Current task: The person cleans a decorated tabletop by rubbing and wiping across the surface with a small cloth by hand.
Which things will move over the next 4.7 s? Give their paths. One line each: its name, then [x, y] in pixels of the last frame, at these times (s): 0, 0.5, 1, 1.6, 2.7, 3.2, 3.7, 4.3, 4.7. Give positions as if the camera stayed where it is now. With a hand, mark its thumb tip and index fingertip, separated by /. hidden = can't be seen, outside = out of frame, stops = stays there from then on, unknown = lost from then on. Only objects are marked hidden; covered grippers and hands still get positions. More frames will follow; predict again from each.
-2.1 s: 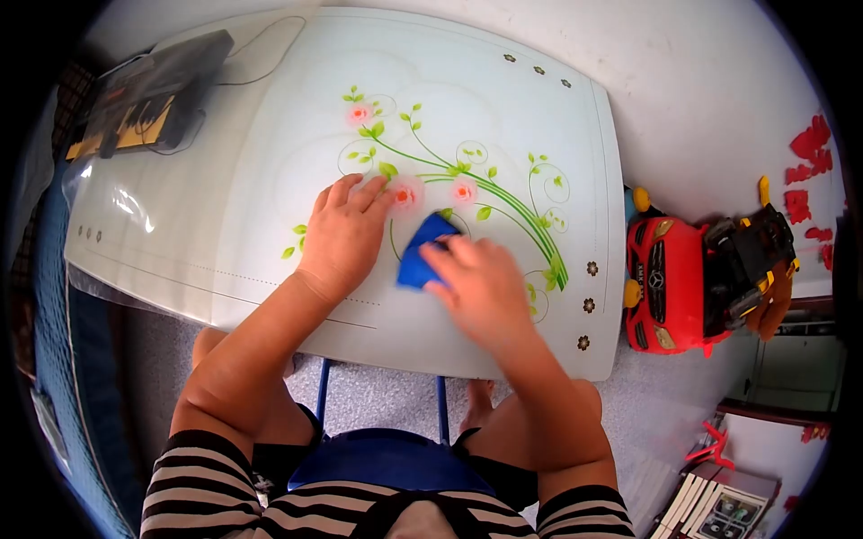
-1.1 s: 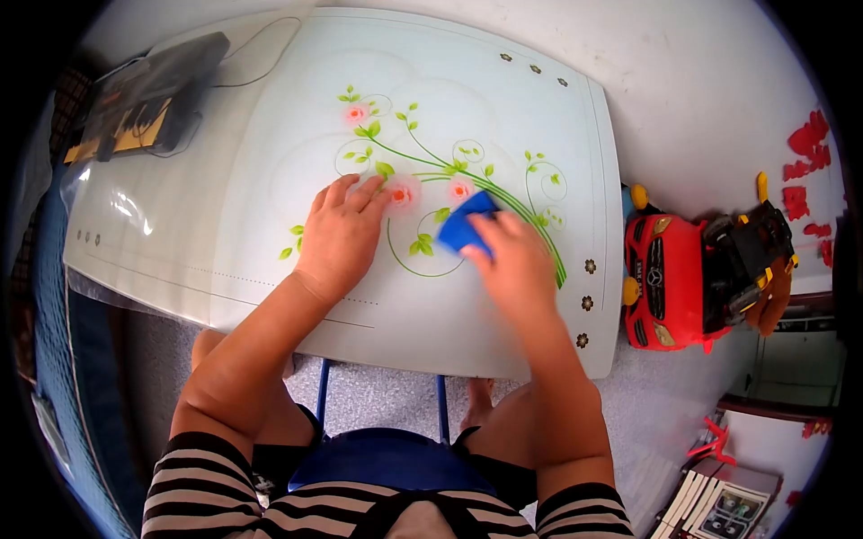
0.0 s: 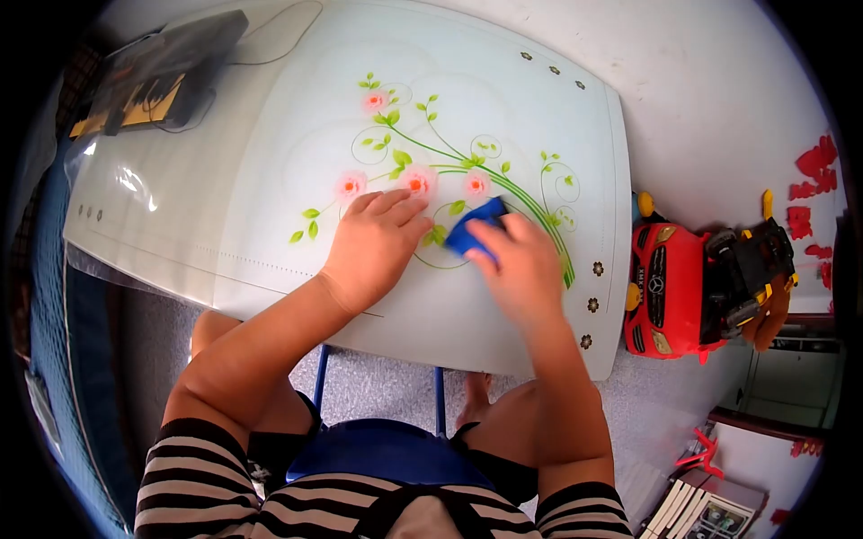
blue cloth with black trim: [476, 228] [526, 248] [499, 261] [501, 241] [423, 283] [492, 232] [531, 222] [520, 227] [421, 276]
left hand: [410, 233]/[424, 217] [411, 226]/[423, 215] [411, 225]/[423, 216] [412, 224]/[424, 216] [410, 225]/[424, 215] [410, 224]/[424, 215] [411, 224]/[423, 215] [389, 196]/[399, 189] [390, 205]/[400, 191]
right hand: [472, 253]/[473, 223] [523, 271]/[520, 244] [486, 301]/[480, 275] [497, 259]/[498, 236] [427, 310]/[417, 289] [488, 251]/[490, 228] [519, 233]/[526, 212] [506, 243]/[511, 220] [424, 306]/[412, 282]

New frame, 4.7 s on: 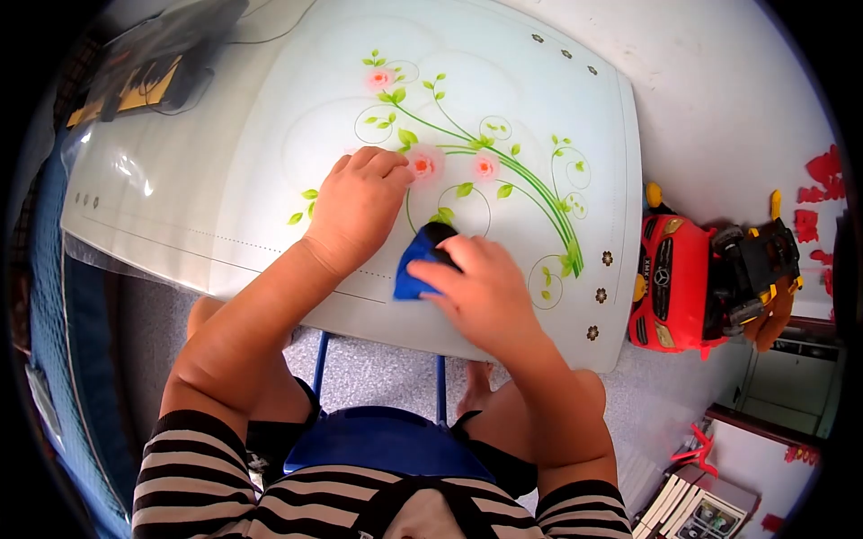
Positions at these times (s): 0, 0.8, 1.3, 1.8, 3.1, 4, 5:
blue cloth with black trim: [425, 261] [444, 275] [440, 272] [519, 200] [540, 203] [466, 222] [482, 249]
left hand: [394, 186]/[405, 172] [395, 186]/[405, 174] [396, 186]/[404, 174] [396, 183]/[404, 172] [394, 184]/[404, 171] [394, 184]/[405, 172] [427, 187]/[430, 165]
right hand: [428, 293]/[416, 267] [453, 300]/[439, 278] [447, 296]/[436, 277] [514, 212]/[523, 192] [528, 215]/[539, 193] [463, 247]/[463, 222] [479, 224]/[483, 196]

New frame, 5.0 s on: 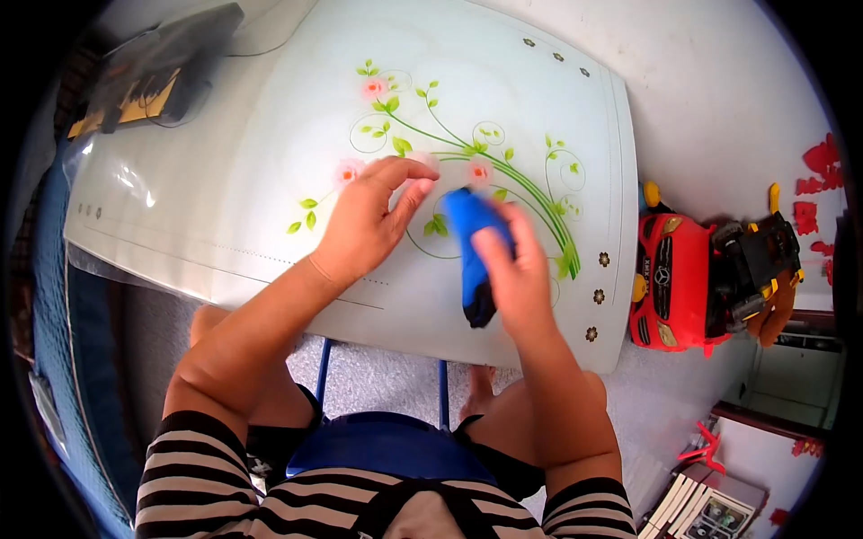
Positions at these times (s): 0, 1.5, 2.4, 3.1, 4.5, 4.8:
blue cloth with black trim: [476, 253] [375, 149] [439, 234] [442, 240] [448, 257] [372, 159]
left hand: [421, 194]/[423, 172] [376, 168]/[390, 141] [432, 259]/[461, 233] [436, 268]/[460, 244] [435, 282]/[465, 259] [369, 179]/[381, 150]
right hand: [473, 228]/[476, 201] [459, 239]/[463, 227] [486, 216]/[482, 214] [479, 221]/[476, 218] stops

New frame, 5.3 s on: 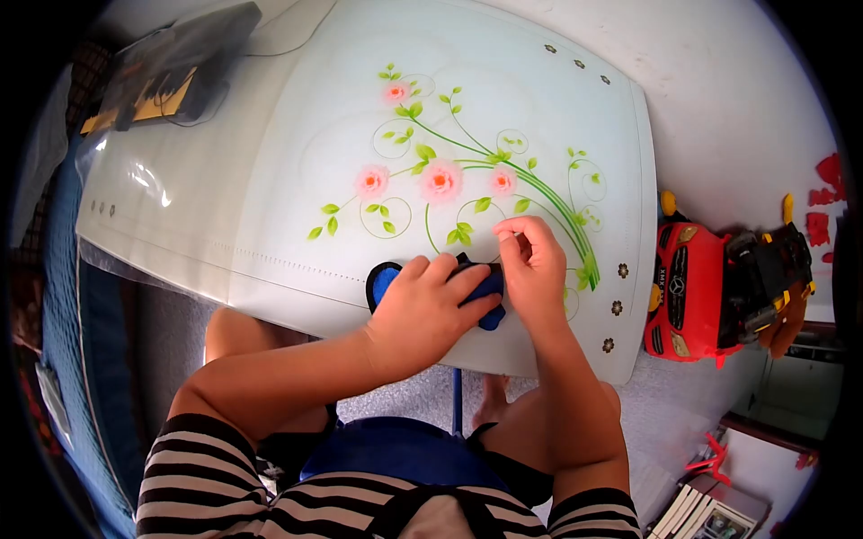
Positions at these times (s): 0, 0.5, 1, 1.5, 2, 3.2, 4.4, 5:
blue cloth with black trim: [472, 287] [437, 215] [412, 183] [487, 311] [483, 285] [401, 166] [616, 228] [531, 226]
left hand: [461, 312]/[489, 296] [428, 240]/[455, 213] [408, 210]/[428, 182] [466, 310]/[494, 303] [462, 301]/[493, 284] [400, 189]/[410, 157] [447, 224]/[460, 209] [437, 210]/[449, 200]
right hand: [502, 232]/[499, 229] [556, 203]/[549, 203] [551, 203]/[544, 204] [545, 203]/[538, 204] [540, 205]/[534, 207] [536, 206]/[532, 206] [620, 227]/[627, 200] [537, 244]/[535, 212]

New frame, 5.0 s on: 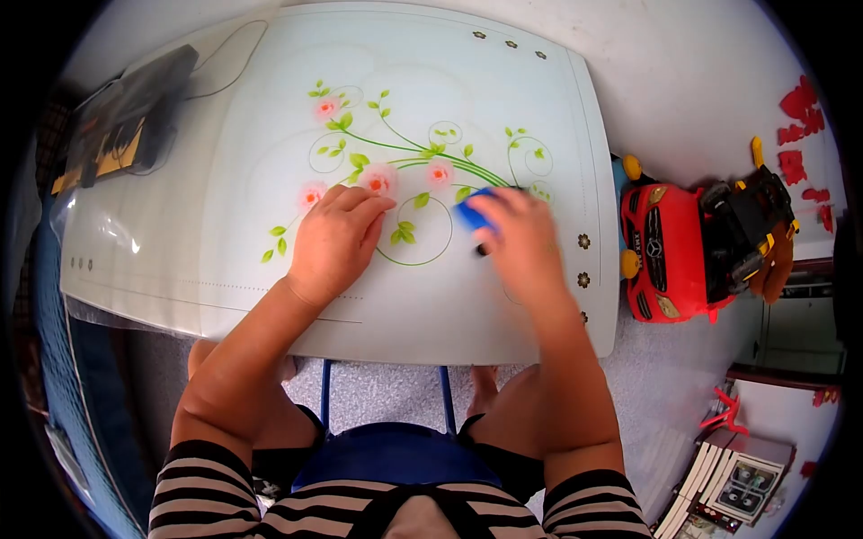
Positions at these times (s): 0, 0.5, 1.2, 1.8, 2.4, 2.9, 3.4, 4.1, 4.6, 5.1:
blue cloth with black trim: [476, 213] [500, 192] [493, 203] [548, 208] [540, 202] [405, 269] [470, 229] [414, 260] [450, 251] [464, 272]
right hand: [485, 230]/[476, 198] [497, 202]/[503, 179] [495, 215]/[496, 194] [548, 211]/[549, 191] [537, 207]/[537, 186] [422, 285]/[404, 261] [478, 243]/[470, 219] [425, 273]/[411, 251] [447, 262]/[439, 237] [452, 278]/[450, 252]

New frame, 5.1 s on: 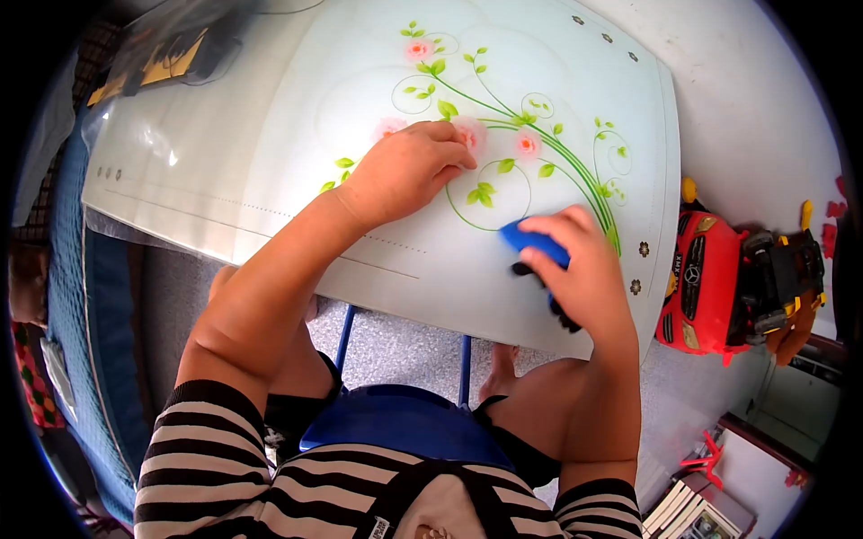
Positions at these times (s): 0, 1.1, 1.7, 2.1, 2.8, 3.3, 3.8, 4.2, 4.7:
blue cloth with black trim: [538, 249] [548, 209] [524, 247] [521, 256] [516, 183] [577, 175] [600, 181] [480, 215] [541, 182]
left hand: [453, 168]/[464, 161] [455, 168]/[464, 161] [490, 181]/[493, 164] [497, 211]/[510, 169] [466, 190]/[481, 178] [464, 190]/[479, 180] [455, 180]/[471, 166] [451, 167]/[464, 153] [449, 169]/[463, 154]
right hand: [524, 253]/[528, 226] [535, 217]/[535, 193] [533, 193]/[511, 183] [537, 185]/[496, 187] [507, 204]/[508, 187] [575, 187]/[580, 170] [590, 185]/[595, 169] [481, 231]/[473, 213] [538, 199]/[536, 181]

